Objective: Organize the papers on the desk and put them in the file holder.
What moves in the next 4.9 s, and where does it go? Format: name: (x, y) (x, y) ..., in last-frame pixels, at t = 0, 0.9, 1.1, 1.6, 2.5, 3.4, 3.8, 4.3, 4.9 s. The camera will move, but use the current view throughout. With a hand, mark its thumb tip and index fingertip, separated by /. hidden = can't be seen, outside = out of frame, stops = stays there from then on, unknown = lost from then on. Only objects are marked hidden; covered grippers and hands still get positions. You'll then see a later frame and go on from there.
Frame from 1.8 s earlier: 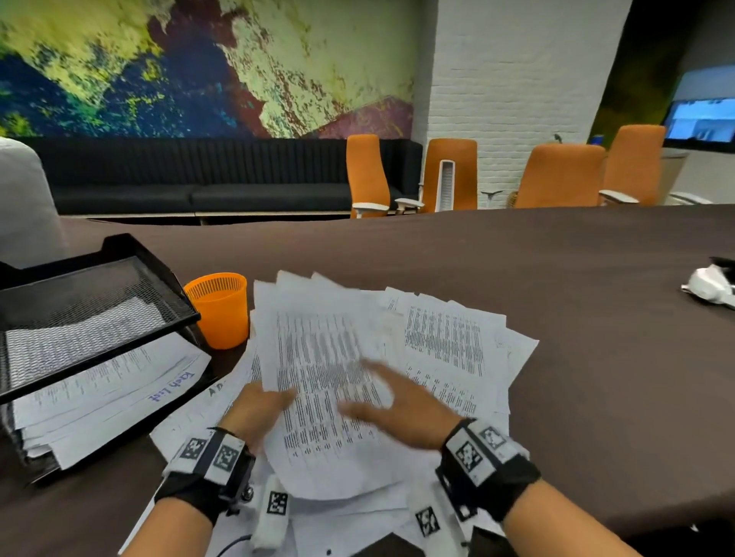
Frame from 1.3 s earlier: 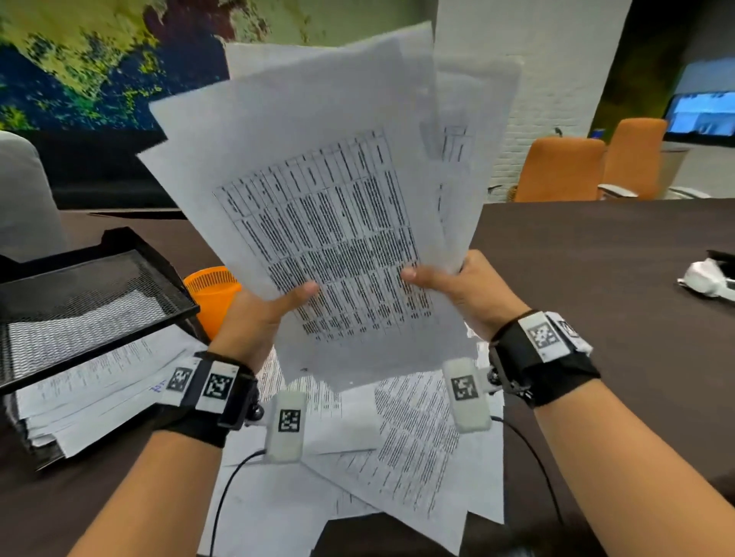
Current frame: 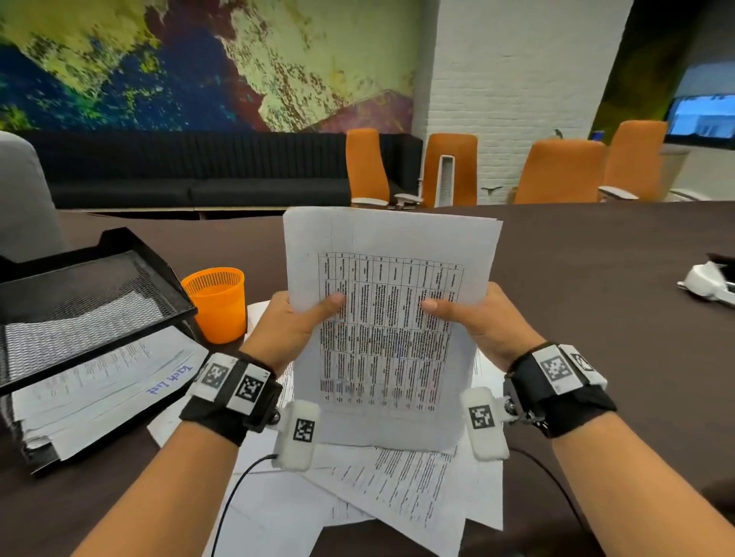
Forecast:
stack of printed papers: (388, 327) (284, 383) (226, 405) (132, 374) (101, 366) stops
stack of printed papers: hidden hidden hidden (279, 373) (279, 373) (294, 374) (356, 425) (355, 362) (368, 342)
left hand: (343, 297)/(340, 287) (192, 381)/(206, 373) (130, 413)/(135, 412) outside/(72, 428) (89, 405)/(105, 418) (280, 387)/(271, 381) (326, 408)/(307, 413) (340, 362)/(318, 359) (342, 375)/(313, 355)
right hand: (426, 306)/(421, 284) (356, 398)/(348, 395) (309, 418)/(302, 414) (185, 387)/(183, 382) (261, 372)/(264, 383) (407, 355)/(423, 351) (403, 395)/(410, 372) (391, 376)/(396, 369) (397, 376)/(405, 355)

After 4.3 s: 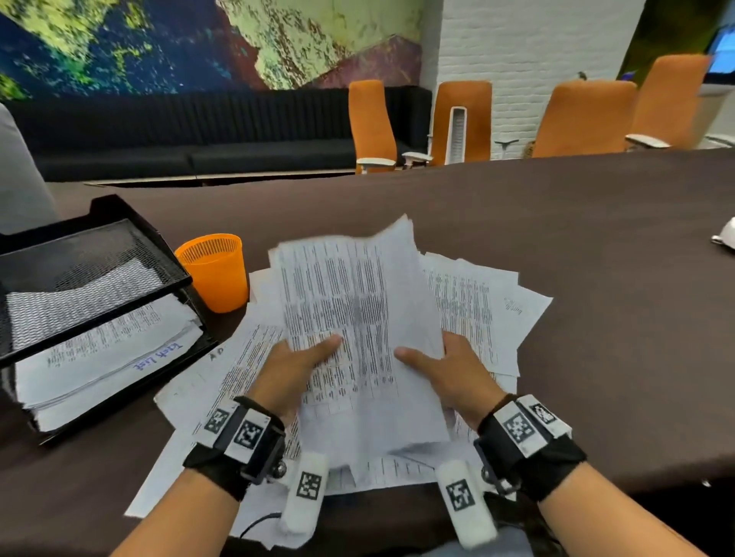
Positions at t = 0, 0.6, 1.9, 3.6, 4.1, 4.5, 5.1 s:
stack of printed papers: (356, 333) (369, 312) (303, 347) (262, 328) (267, 329) (301, 346) (325, 360)
left hand: (340, 333)/(319, 329) (343, 347)/(314, 325) (264, 349)/(267, 344) (223, 354)/(220, 360) (228, 352)/(232, 349) (259, 360)/(261, 364) (274, 374)/(273, 373)
right hand: (396, 346)/(402, 339) (403, 348)/(412, 324) (368, 343)/(350, 336) (366, 436)/(373, 345) (403, 353)/(400, 344) (415, 337)/(391, 322) (355, 319)/(379, 296)

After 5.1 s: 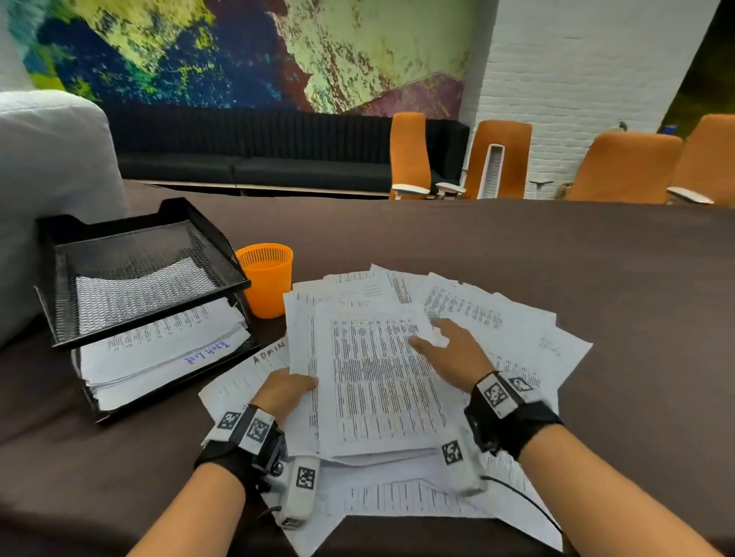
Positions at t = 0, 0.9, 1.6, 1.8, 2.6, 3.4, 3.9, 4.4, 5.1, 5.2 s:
stack of printed papers: (373, 373) (332, 357) (393, 393) (407, 340) (432, 316) (388, 319) (373, 367) (303, 365) (159, 336) (156, 327)
left hand: (316, 381)/(313, 380) (282, 359)/(277, 357) (364, 367)/(359, 367) (372, 323)/(368, 320) (405, 321)/(396, 290) (348, 306)/(354, 309) (289, 341)/(294, 331) (201, 346)/(206, 344) (79, 409)/(129, 415) (109, 393)/(145, 396)
right hand: (404, 337)/(425, 318) (436, 362)/(432, 351) (431, 385)/(428, 383) (455, 343)/(452, 341) (479, 322)/(480, 291) (460, 374)/(447, 374) (460, 383)/(460, 389) (379, 383)/(378, 374) (207, 333)/(207, 336) (223, 343)/(221, 345)

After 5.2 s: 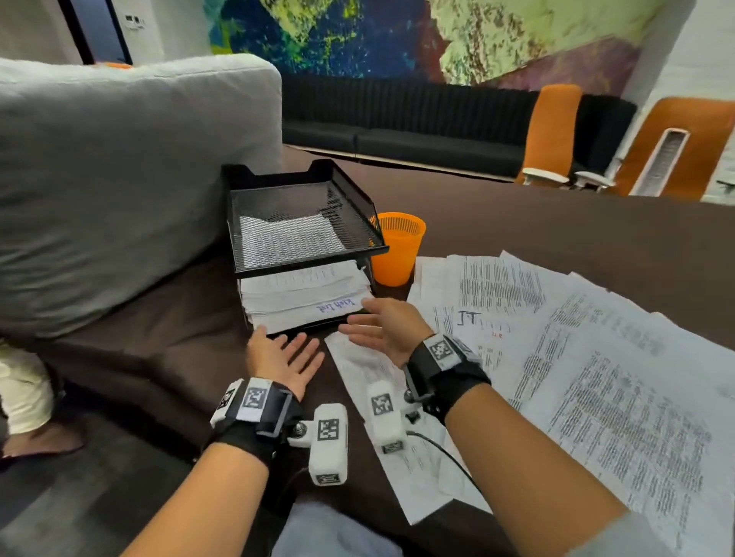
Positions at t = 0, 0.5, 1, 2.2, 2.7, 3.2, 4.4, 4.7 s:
stack of printed papers: (632, 425) (632, 425) (591, 424) (600, 316) (456, 321) (504, 354) (425, 377) (545, 335)
left hand: (268, 323)/(288, 332) (449, 329)/(451, 338) (518, 388)/(500, 379) (494, 298)/(499, 287) (433, 328)/(438, 329) (449, 330)/(436, 332) (370, 363)/(361, 351) (478, 359)/(461, 340)
right hand: (362, 302)/(358, 303) (577, 363)/(567, 366) (624, 401)/(656, 390) (668, 358)/(658, 340) (538, 383)/(567, 349) (557, 340)/(554, 355) (471, 366)/(486, 374) (601, 389)/(578, 367)

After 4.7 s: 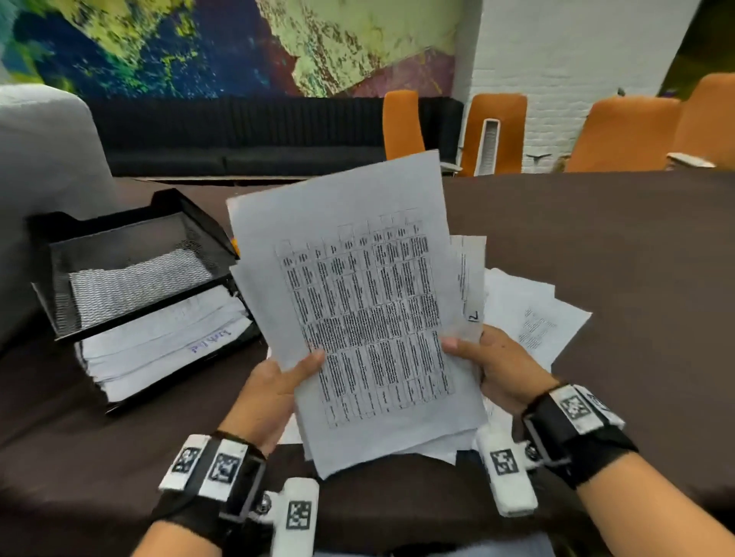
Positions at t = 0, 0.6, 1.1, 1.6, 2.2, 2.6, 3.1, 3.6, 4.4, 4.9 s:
stack of printed papers: (362, 316) (428, 305) (347, 299) (333, 359) (337, 367) (336, 366) (328, 353) (332, 353) (407, 370) (425, 320)
left hand: (331, 353)/(328, 339) (384, 325)/(372, 297) (305, 300)/(307, 295) (288, 361)/(283, 368) (292, 368)/(284, 377) (291, 368)/(285, 375) (285, 361)/(278, 369) (284, 352)/(282, 361) (357, 332)/(355, 331) (377, 302)/(369, 268)
right hand: (442, 345)/(425, 332) (474, 328)/(472, 295) (478, 289)/(462, 302) (420, 361)/(423, 314) (439, 344)/(433, 332) unknown

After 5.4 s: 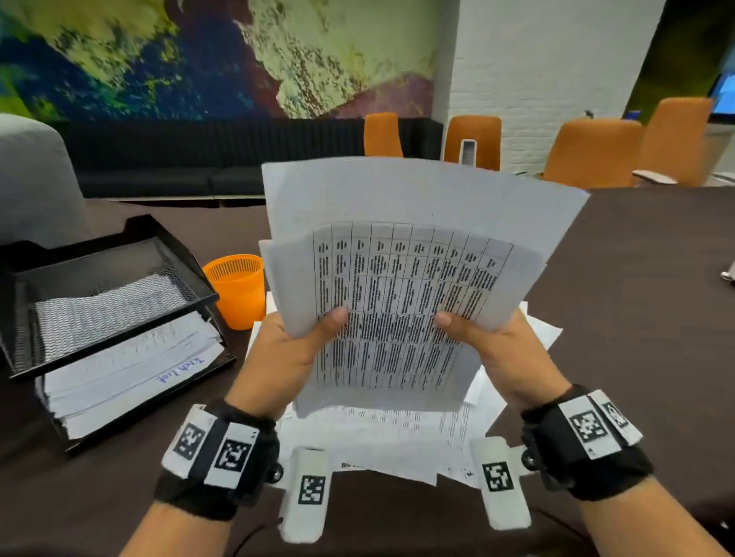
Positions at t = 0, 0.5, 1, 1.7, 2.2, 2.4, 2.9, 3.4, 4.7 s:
stack of printed papers: (400, 293) (354, 316) (323, 385) (194, 383) (126, 348) stops
faintly printed paper sheets: hidden hidden (358, 332) (358, 332) (358, 332) (358, 332) (358, 332) (368, 333) (377, 363)
left hand: (347, 319)/(347, 286) (299, 293)/(302, 270) (247, 362)/(250, 365) (64, 390)/(115, 372) (31, 432)/(99, 426) (133, 390)/(170, 391) (313, 368)/(276, 354) (291, 379)/(273, 359) (305, 340)/(325, 357)
right hand: (438, 318)/(439, 288) (432, 358)/(426, 355) (411, 371)/(401, 371) (248, 422)/(243, 413) (182, 371)/(185, 375) (250, 358)/(248, 362) (392, 347)/(402, 330) (394, 376)/(405, 353) (443, 389)/(454, 365)

